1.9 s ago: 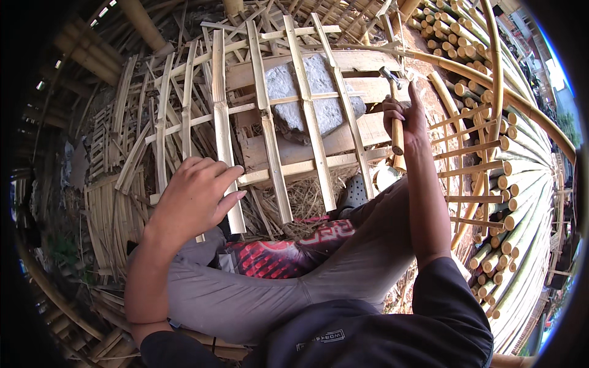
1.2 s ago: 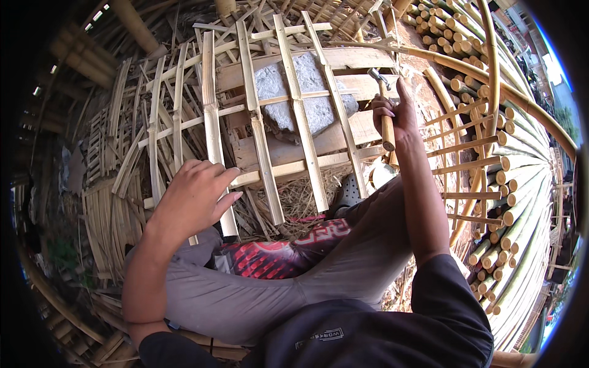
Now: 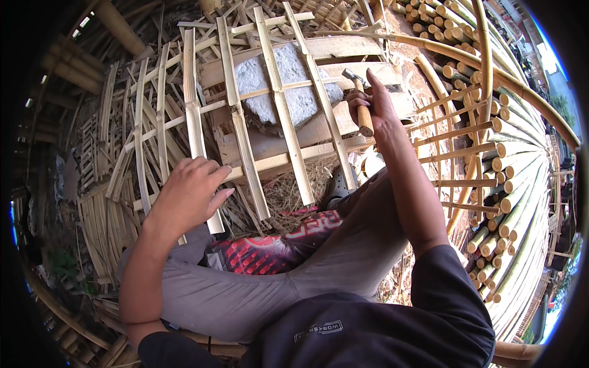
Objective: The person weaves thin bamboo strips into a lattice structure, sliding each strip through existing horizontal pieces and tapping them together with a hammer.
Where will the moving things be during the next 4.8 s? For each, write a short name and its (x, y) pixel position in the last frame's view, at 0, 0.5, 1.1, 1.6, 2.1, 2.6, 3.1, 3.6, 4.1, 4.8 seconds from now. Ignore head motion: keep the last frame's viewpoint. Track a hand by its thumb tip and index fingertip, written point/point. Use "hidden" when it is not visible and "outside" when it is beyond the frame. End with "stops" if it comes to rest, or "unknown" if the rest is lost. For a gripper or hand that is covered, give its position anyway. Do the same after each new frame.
wooden-handled hammer: (362, 98) (361, 98) (361, 99) (362, 99) (362, 99) (368, 104) (375, 112) (372, 113) (375, 119) (381, 123)
left hand: (227, 193)/(225, 173) (227, 193)/(225, 173) (226, 193)/(225, 174) (228, 192)/(226, 173) (228, 184)/(225, 165) (246, 151)/(227, 127) (242, 129)/(228, 124) (241, 125)/(247, 129) stops
right hand: (368, 70)/(358, 86) (368, 69)/(358, 86) (368, 69)/(358, 87) (368, 69)/(359, 86) (368, 69)/(359, 86) (370, 77)/(365, 92) (373, 97)/(371, 103) (369, 97)/(363, 111) (370, 102)/(366, 114) (373, 107)/(365, 118)

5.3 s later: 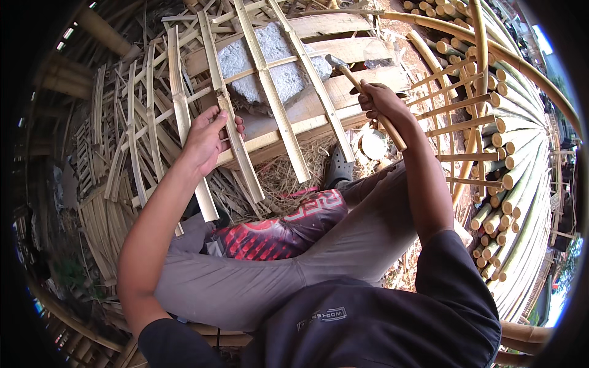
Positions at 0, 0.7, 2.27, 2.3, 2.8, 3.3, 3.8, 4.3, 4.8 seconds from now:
bamboo slat lattice panel: (201, 94) (202, 93) (155, 75) (151, 73) (144, 60) (109, 118) (96, 121) (139, 120) (166, 111)
wooden-handled hammer: (369, 98) (372, 99) (361, 87) (361, 87) (350, 95) (342, 101) (350, 112) stops
left hand: (224, 112)/(229, 113) (212, 104)/(223, 103) (180, 96)/(177, 102) (174, 97)/(171, 100) (108, 139)/(107, 115) (58, 224)/(51, 191) (39, 246)/(29, 207) (58, 221)/(59, 182) (80, 180)/(92, 145)
right hand: (359, 80)/(355, 91) (358, 73)/(352, 87) (351, 66)/(343, 75) (349, 66)/(343, 77) (338, 77)/(341, 83) (327, 88)/(336, 95) outside unknown

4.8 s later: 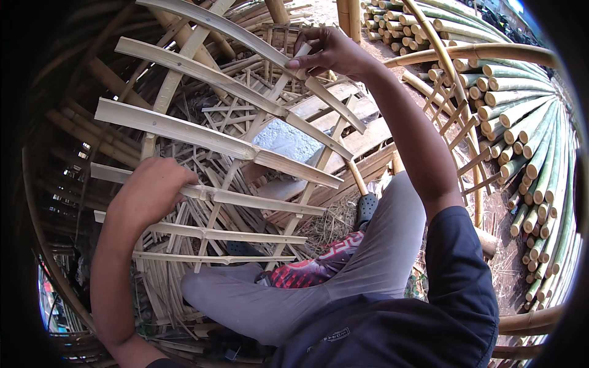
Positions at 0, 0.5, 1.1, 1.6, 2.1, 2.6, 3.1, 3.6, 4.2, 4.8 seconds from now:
bamboo slat lattice panel: (229, 172) (226, 174) (236, 169) (242, 165) (244, 158) (244, 171) (245, 166) stops
left hand: (179, 201)/(189, 186) (177, 200)/(187, 187) (219, 187)/(198, 175) (230, 164)/(213, 160) (226, 140)/(219, 135) (225, 154)/(223, 149) (254, 182)/(242, 178) (256, 191)/(247, 189) (243, 192)/(232, 189) (242, 192)/(233, 189)
right hand: (289, 66)/(294, 59) (282, 73)/(289, 64) (285, 90)/(294, 75) (294, 108)/(301, 105) (304, 124)/(310, 124) (295, 132)/(303, 133) (301, 134)/(310, 139) (303, 131)/(314, 131) (304, 131)/(315, 133) (307, 137)/(323, 124)

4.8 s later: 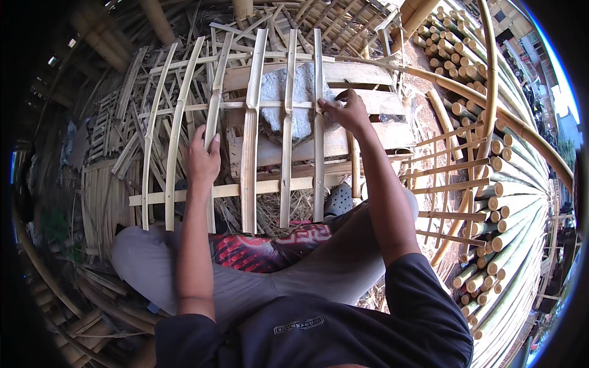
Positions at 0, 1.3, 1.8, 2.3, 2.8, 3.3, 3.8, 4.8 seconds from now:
bamboo slat lattice panel: (234, 105) (230, 107) (232, 107) (232, 107) (233, 106) (235, 105) (237, 104) (285, 90)
left hand: (216, 136)/(206, 128) (326, 125)/(318, 87) stops
right hand: (320, 104)/(341, 98) (318, 101)/(340, 98) (329, 104)/(336, 104) (328, 103)/(332, 108) (327, 102)/(333, 110) (343, 84)/(346, 95) (428, 163)/(422, 161) (375, 202)/(373, 202)

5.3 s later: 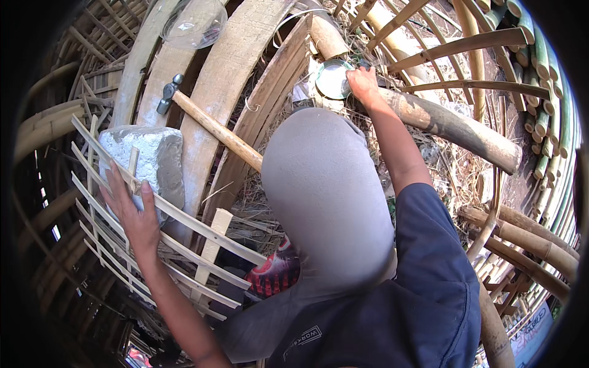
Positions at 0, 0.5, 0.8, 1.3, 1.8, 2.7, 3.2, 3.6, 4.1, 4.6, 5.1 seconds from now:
bamboo slat lattice panel: (110, 213) (124, 249) (127, 243) (132, 234) (130, 231) (133, 223) (131, 233) hidden hidden hidden hidden
small nail: hidden hidden hidden hidden hidden (144, 121) (149, 122) (148, 122) (131, 132) (123, 145) (129, 135)
left hand: (145, 183)/(115, 162) (159, 167)/(119, 151) unknown
right hand: (352, 79)/(352, 79) (376, 64)/(370, 59) (373, 55)/(376, 46) (89, 129)/(94, 112) (131, 138)/(132, 128) (134, 118)/(139, 107) (136, 122)/(141, 111) (136, 124)/(141, 116) (128, 136)/(130, 124) (124, 149)/(122, 135) (130, 136)/(128, 127)

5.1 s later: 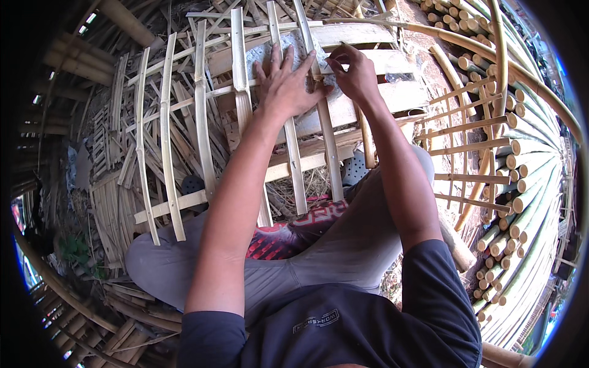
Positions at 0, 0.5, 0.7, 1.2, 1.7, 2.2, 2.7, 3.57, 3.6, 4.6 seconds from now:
small nail: (327, 59) (326, 63) (327, 62) (323, 60) (316, 63) (316, 62) (316, 62) (314, 61) (314, 61) (317, 64)
right hand: (329, 60)/(332, 56) (331, 64)/(332, 60) (329, 63)/(333, 60) (324, 59)/(329, 56) (321, 62)/(322, 57) (321, 63)/(321, 60) (320, 63)/(322, 59) (320, 65)/(316, 61) (320, 65)/(316, 61) (353, 74)/(368, 74)

